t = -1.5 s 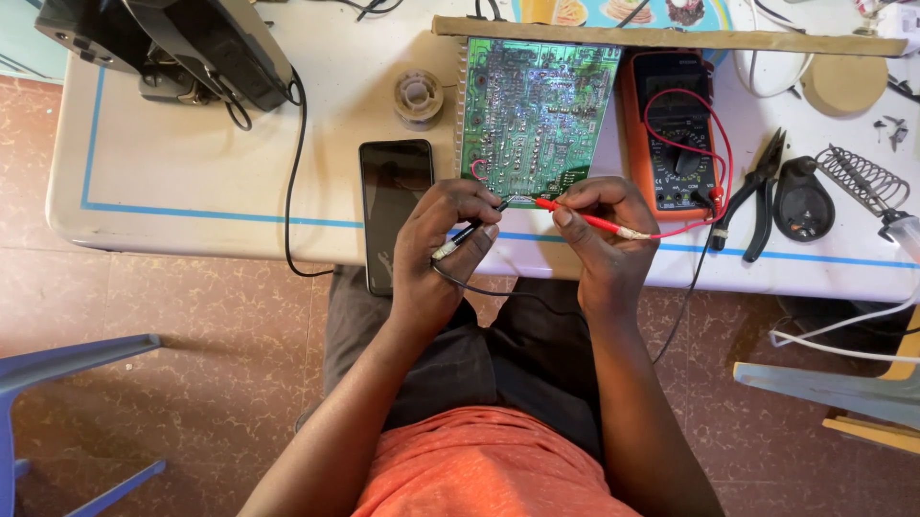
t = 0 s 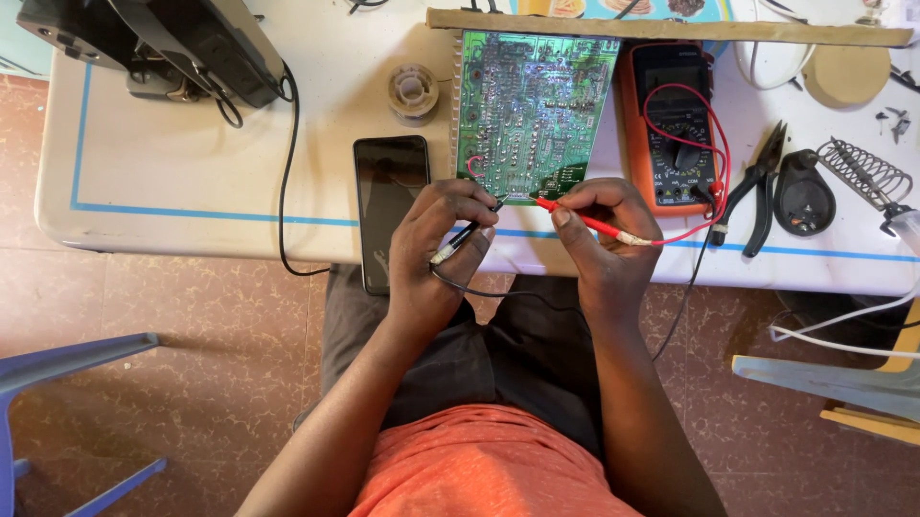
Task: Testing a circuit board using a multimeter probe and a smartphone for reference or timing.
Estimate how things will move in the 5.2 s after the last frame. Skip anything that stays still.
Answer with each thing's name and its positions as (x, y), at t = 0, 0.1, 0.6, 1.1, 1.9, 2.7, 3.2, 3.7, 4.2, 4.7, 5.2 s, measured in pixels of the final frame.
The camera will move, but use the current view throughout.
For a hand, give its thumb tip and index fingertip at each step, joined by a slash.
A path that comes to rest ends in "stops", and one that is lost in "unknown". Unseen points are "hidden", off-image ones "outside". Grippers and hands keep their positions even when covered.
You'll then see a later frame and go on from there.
red multimeter probe: (589, 221) (588, 220) (585, 221) (588, 224) (599, 223) (611, 213) (615, 209) (633, 203) (663, 199) (651, 171) (639, 166)
black multimeter probe: (466, 233) (466, 232) (463, 233) (467, 233) (465, 236) (465, 232) (467, 233) (504, 268) (530, 279) stops
left hand: (493, 222)/(493, 221) (490, 221)/(493, 221) (488, 222)/(491, 223) (491, 223)/(495, 223) (491, 224)/(494, 225) (490, 221)/(496, 221) (493, 223)/(496, 224) (534, 260)/(538, 257) (553, 272)/(560, 262) stops
right hand: (560, 205)/(573, 204) (558, 205)/(570, 205) (556, 205)/(569, 204) (553, 207)/(567, 209) (568, 208)/(579, 209) (587, 200)/(591, 194) (595, 195)/(594, 190) (623, 186)/(612, 178) (645, 190)/(646, 183) (625, 153)/(629, 149) (613, 149)/(615, 147)

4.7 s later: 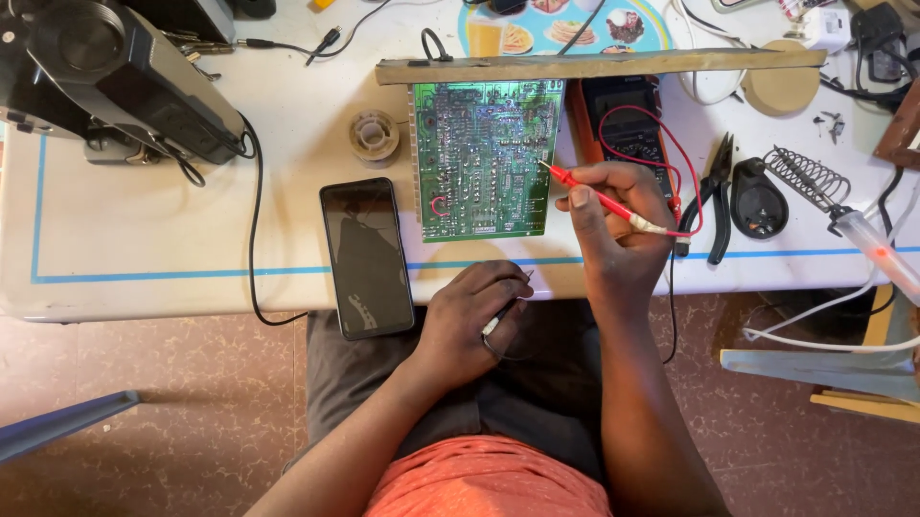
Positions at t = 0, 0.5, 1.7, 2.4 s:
red multimeter probe: (602, 198) (591, 195) (592, 195) (604, 223)
right hand: (576, 184)/(580, 178) (564, 181)/(567, 177) (571, 181)/(567, 177) (581, 209)/(576, 222)

